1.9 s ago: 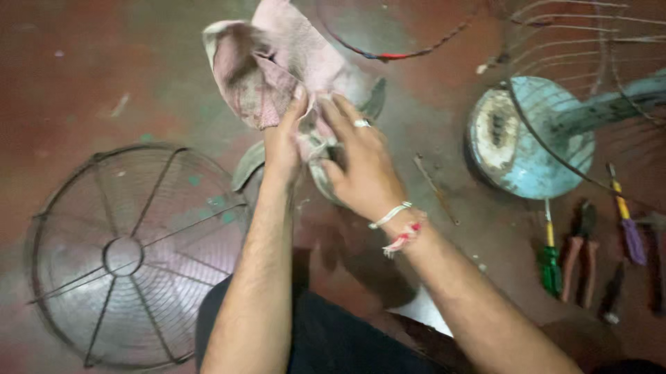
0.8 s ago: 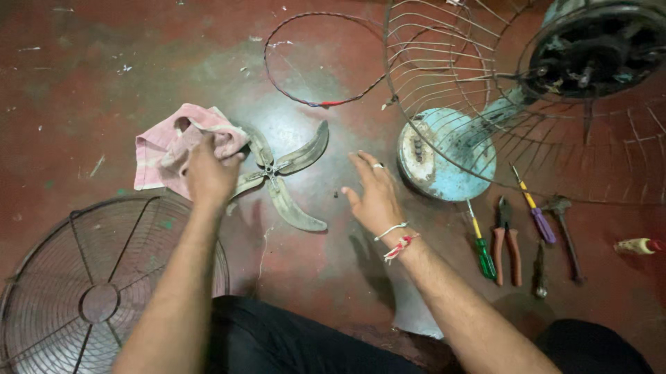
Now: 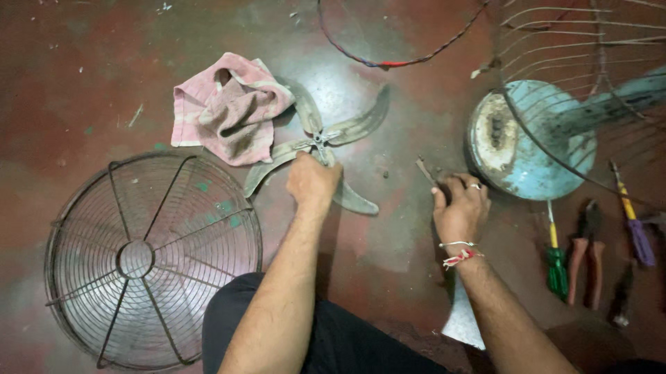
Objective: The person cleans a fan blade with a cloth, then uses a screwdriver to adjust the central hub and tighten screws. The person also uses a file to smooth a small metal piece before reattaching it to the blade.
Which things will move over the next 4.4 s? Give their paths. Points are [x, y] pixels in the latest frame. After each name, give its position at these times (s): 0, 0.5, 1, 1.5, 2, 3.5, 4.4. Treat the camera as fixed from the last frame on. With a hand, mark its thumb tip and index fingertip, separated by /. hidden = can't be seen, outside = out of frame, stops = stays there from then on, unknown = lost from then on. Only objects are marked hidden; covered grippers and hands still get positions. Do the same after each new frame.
four-armed metal fan blade: [318, 138] [338, 141] [346, 144] [348, 143] [347, 147] stops
small flat metal file: [430, 177] [425, 172] [422, 172] [415, 177] [416, 182] [415, 183] [413, 164]
left hand: [338, 166]/[306, 160] [349, 171]/[319, 160] [335, 155]/[328, 140] [334, 156]/[329, 140] [330, 148]/[317, 157] [385, 159]/[391, 154] [386, 157]/[396, 147]
right hand: [435, 191]/[445, 179] [435, 189]/[437, 186] [432, 187]/[433, 175] [428, 189]/[434, 177] [432, 176]/[446, 164] [428, 192]/[432, 190] [417, 170]/[411, 158]

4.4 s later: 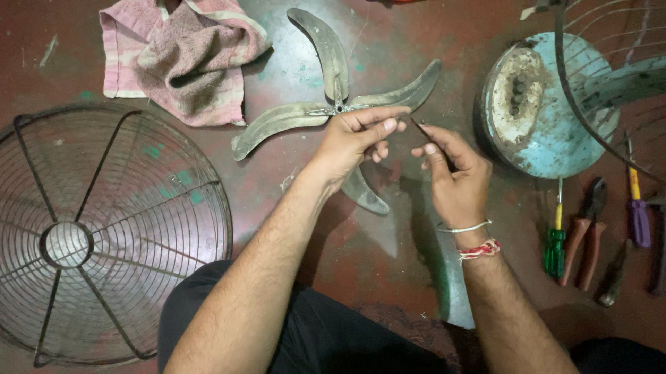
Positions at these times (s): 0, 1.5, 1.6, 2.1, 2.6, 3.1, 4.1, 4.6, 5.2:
small flat metal file: [429, 138] [412, 131] [406, 129] [419, 133] [413, 135] [419, 132] [417, 136] [416, 138] [413, 145]
small metal screw: [401, 118] hidden hidden [400, 120] [401, 121] [401, 122] [400, 131] [401, 133] [402, 137]
left hand: [392, 125]/[403, 111] [400, 132]/[407, 123] [401, 133]/[406, 130] [397, 129]/[404, 112] [402, 133]/[408, 123] [400, 131]/[404, 114] [401, 139]/[400, 127] [404, 144]/[402, 130] [403, 145]/[402, 130]

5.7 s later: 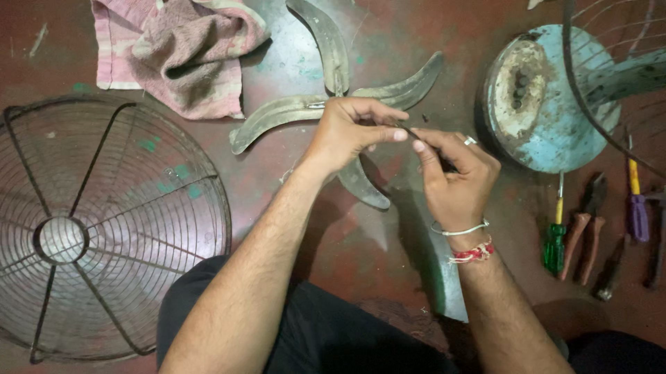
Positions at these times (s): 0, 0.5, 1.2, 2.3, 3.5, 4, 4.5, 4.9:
small flat metal file: [413, 134] [416, 139] [440, 151] [432, 151] [426, 127] [414, 138] [416, 133] [416, 129]
right hand: [416, 140]/[418, 130] [418, 145]/[419, 135] [426, 140]/[427, 129] [422, 143]/[422, 132] [430, 133]/[431, 125] [418, 141]/[418, 131] [423, 137]/[424, 128] [422, 135]/[425, 126]

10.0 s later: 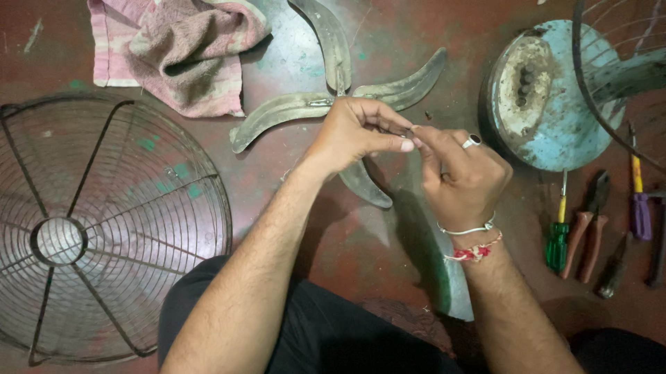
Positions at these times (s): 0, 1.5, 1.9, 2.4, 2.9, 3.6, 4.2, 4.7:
small flat metal file: [409, 133] [421, 132] [414, 126] [399, 133] [396, 133] [427, 117] [420, 124] [417, 119]
small metal screw: [404, 135] [404, 130] [399, 132] hidden hidden [402, 110] stops
left hand: [407, 143]/[406, 127] [404, 142]/[403, 125] [403, 142]/[400, 126] [400, 144]/[397, 129] [401, 144]/[395, 129] [395, 125]/[390, 118] stops

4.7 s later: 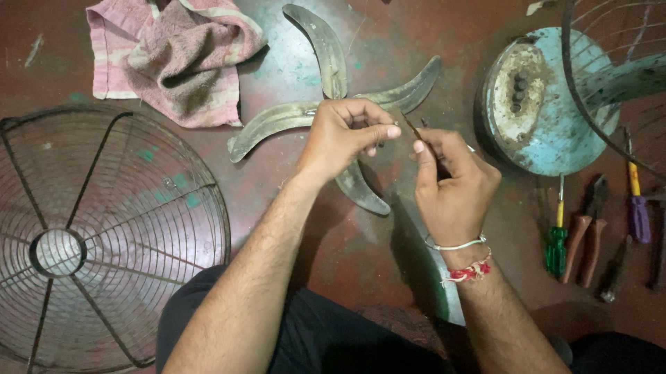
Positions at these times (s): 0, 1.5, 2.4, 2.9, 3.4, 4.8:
small flat metal file: [412, 129] [401, 111] [397, 111] [423, 119] [433, 125] hidden
small metal screw: [395, 123] [395, 118] [394, 118] [395, 129] [395, 139] [412, 146]
left hand: [394, 131]/[388, 129] [390, 125]/[387, 122] [388, 120]/[386, 119] [384, 113]/[381, 108] [393, 141]/[395, 125] [370, 117]/[368, 111]
right hand: [421, 141]/[421, 134] [410, 124]/[410, 120] [407, 124]/[409, 118] [425, 140]/[429, 134] [404, 139]/[407, 142] [429, 128]/[445, 116]

